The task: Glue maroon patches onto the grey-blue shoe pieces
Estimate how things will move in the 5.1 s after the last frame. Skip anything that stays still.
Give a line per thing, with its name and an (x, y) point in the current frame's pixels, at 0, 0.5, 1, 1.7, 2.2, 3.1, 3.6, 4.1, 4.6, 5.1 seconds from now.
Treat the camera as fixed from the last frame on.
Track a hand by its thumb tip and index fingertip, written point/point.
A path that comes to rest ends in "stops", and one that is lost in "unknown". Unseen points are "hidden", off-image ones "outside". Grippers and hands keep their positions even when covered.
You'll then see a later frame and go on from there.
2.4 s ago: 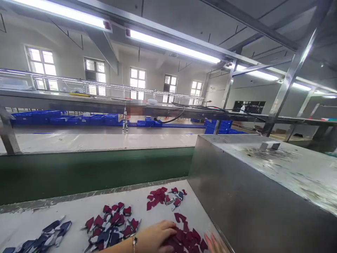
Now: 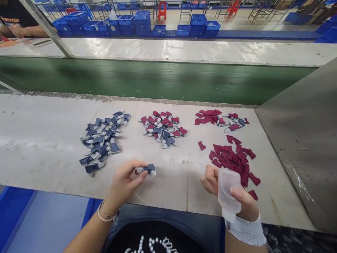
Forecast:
translucent glue bottle: (229, 193) (220, 190) (218, 214) (219, 217) (216, 221) (220, 229) (220, 232) (220, 224) (219, 229) (218, 227)
grey-blue shoe piece: (147, 169) (168, 174) (177, 191) stops
left hand: (147, 170)/(145, 165) (174, 179)/(168, 161) (186, 207)/(175, 180) (184, 208)/(175, 181) (180, 205)/(176, 181) (179, 208)/(175, 183) (178, 207)/(175, 182) stops
right hand: (228, 189)/(218, 188) (212, 204)/(202, 180) (190, 208)/(199, 199) (189, 206)/(197, 203) (188, 217)/(196, 209) (190, 221)/(201, 218) (191, 225)/(199, 222) (190, 220)/(201, 215) (187, 223)/(198, 221) (185, 224)/(196, 217)

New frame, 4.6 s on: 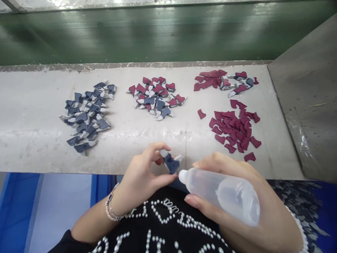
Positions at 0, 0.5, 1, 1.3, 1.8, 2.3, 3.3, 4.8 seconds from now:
translucent glue bottle: (221, 194) (219, 192) (220, 194) (222, 197) (226, 188) (239, 187) (187, 138) (187, 138)
grey-blue shoe piece: (172, 162) (172, 163) (171, 163) (170, 162) (171, 162) (165, 161) (159, 155) (166, 156)
maroon patch: (202, 114) (202, 114) (202, 114) (202, 114) (202, 114) (202, 114) (200, 112) (217, 113)
left hand: (172, 172)/(169, 150) (173, 174)/(171, 152) (173, 174)/(170, 152) (173, 171)/(168, 150) (177, 172)/(170, 152) (175, 171)/(162, 154) (164, 159)/(157, 153) (170, 159)/(165, 154)
right hand: (184, 191)/(197, 188) (182, 192)/(194, 185) (182, 191)/(194, 185) (184, 190)/(196, 187) (188, 183)/(197, 181) (195, 186)/(203, 168) (197, 112)/(199, 110) (218, 108)/(219, 114)

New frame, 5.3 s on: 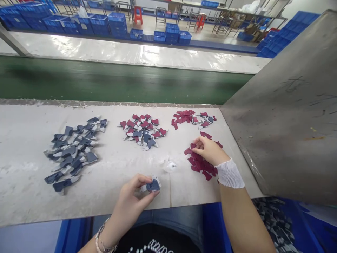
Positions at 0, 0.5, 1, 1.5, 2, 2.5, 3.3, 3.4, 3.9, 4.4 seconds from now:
grey-blue shoe piece: (152, 186) (157, 188) (156, 191) (156, 193) (156, 199) (158, 211) (157, 210) (156, 207) (157, 210) (159, 200)
maroon patch: (193, 146) (183, 186) (165, 198) (160, 195) (159, 199) (160, 215) (159, 215) (158, 211) (158, 216) (158, 205)
left hand: (155, 190)/(150, 185) (160, 195)/(154, 187) (159, 196)/(155, 190) (159, 197)/(155, 194) (162, 207)/(157, 199) (164, 222)/(159, 213) (162, 224)/(157, 213) (161, 223)/(155, 210) (162, 225)/(156, 214) (158, 207)/(157, 197)
right hand: (191, 145)/(192, 144) (183, 184)/(180, 180) (169, 202)/(159, 194) (161, 195)/(163, 191) (159, 199)/(169, 198) (162, 206)/(164, 210) (163, 204)/(159, 210) (164, 204)/(158, 208) (164, 208)/(162, 219) (164, 207)/(155, 199)

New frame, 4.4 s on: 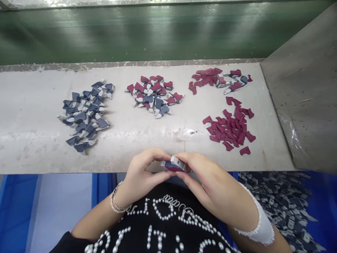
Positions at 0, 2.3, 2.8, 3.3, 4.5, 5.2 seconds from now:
translucent glue bottle: (186, 134) hidden (204, 140) (214, 159) (204, 168) (200, 167)
grey-blue shoe piece: (174, 165) (136, 108) stops
grey-blue shoe piece: (102, 123) (94, 123) (145, 142) (165, 152) (167, 157) (166, 156)
maroon patch: (173, 169) (136, 107) stops
left hand: (173, 171)/(172, 162) (97, 133)/(109, 125) (151, 148)/(142, 139) (174, 159)/(167, 136) (176, 163)/(165, 145) (175, 163)/(164, 145)

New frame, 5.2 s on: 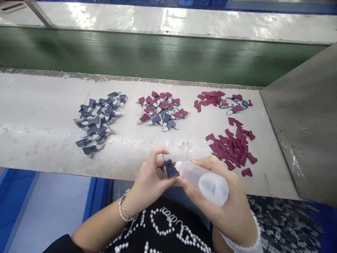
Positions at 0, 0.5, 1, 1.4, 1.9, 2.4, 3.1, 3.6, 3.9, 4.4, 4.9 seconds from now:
translucent glue bottle: (204, 182) (203, 184) (202, 188) (205, 191) (205, 186) (205, 194) (211, 192) (236, 188) (200, 156) (187, 143) (187, 143)
grey-blue shoe piece: (170, 168) (170, 168) (169, 167) (170, 168) (170, 169) (171, 167) (169, 167) (167, 167) (159, 164) (168, 178) (171, 180)
left hand: (178, 176)/(169, 156) (178, 175)/(169, 156) (177, 177)/(168, 156) (179, 178)/(168, 157) (177, 179)/(170, 157) (179, 179)/(169, 156) (177, 174)/(167, 156) (178, 177)/(164, 161) (175, 181)/(157, 162) (179, 195)/(170, 173) (183, 197)/(171, 176)
right hand: (179, 178)/(186, 173) (179, 180)/(186, 173) (177, 185)/(183, 178) (178, 189)/(189, 185) (179, 185)/(188, 179) (180, 192)/(189, 187) (186, 187)/(195, 186) (199, 188)/(209, 171) (196, 168)/(199, 149) (195, 149)/(192, 132) (205, 137)/(204, 136)

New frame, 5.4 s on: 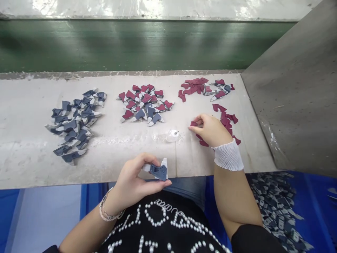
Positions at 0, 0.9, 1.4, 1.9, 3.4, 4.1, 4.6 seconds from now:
grey-blue shoe piece: (158, 170) (161, 158) (167, 178) (161, 160) (165, 172) stops
maroon patch: (194, 124) (177, 165) (175, 161) (172, 165) (167, 174) hidden hidden
left hand: (168, 181)/(157, 167) (169, 168)/(157, 159) (173, 192)/(168, 178) (165, 166)/(160, 159) (174, 181)/(166, 173) (166, 171)/(166, 172) (167, 179)/(164, 176)
right hand: (191, 127)/(194, 125) (183, 168)/(184, 172) (174, 162)/(175, 159) (177, 162)/(182, 165) (168, 166)/(171, 171) (174, 173)/(170, 183) (168, 177)/(170, 183)

